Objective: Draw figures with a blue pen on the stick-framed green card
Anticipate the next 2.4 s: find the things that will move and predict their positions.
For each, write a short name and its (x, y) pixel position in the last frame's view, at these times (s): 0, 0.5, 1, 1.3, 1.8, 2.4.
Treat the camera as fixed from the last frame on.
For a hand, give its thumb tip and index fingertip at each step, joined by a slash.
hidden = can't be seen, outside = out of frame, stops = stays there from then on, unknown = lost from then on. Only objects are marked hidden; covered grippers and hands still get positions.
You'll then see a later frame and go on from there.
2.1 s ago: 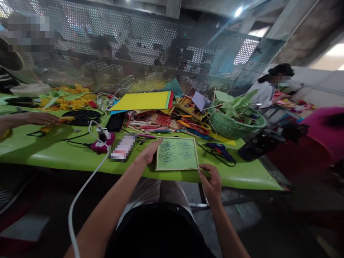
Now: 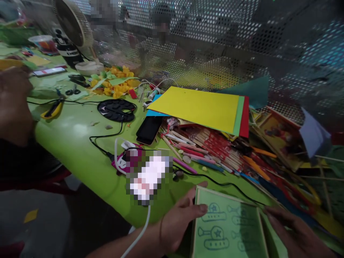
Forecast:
stick-framed green card with drawings: (228, 226) (229, 229) (227, 226) (223, 223) (223, 231) (223, 231)
left hand: (208, 209)/(207, 185) (208, 208)/(209, 185) (207, 207)/(201, 179) (207, 207)/(197, 175) (209, 216)/(201, 177) (195, 191)/(191, 168)

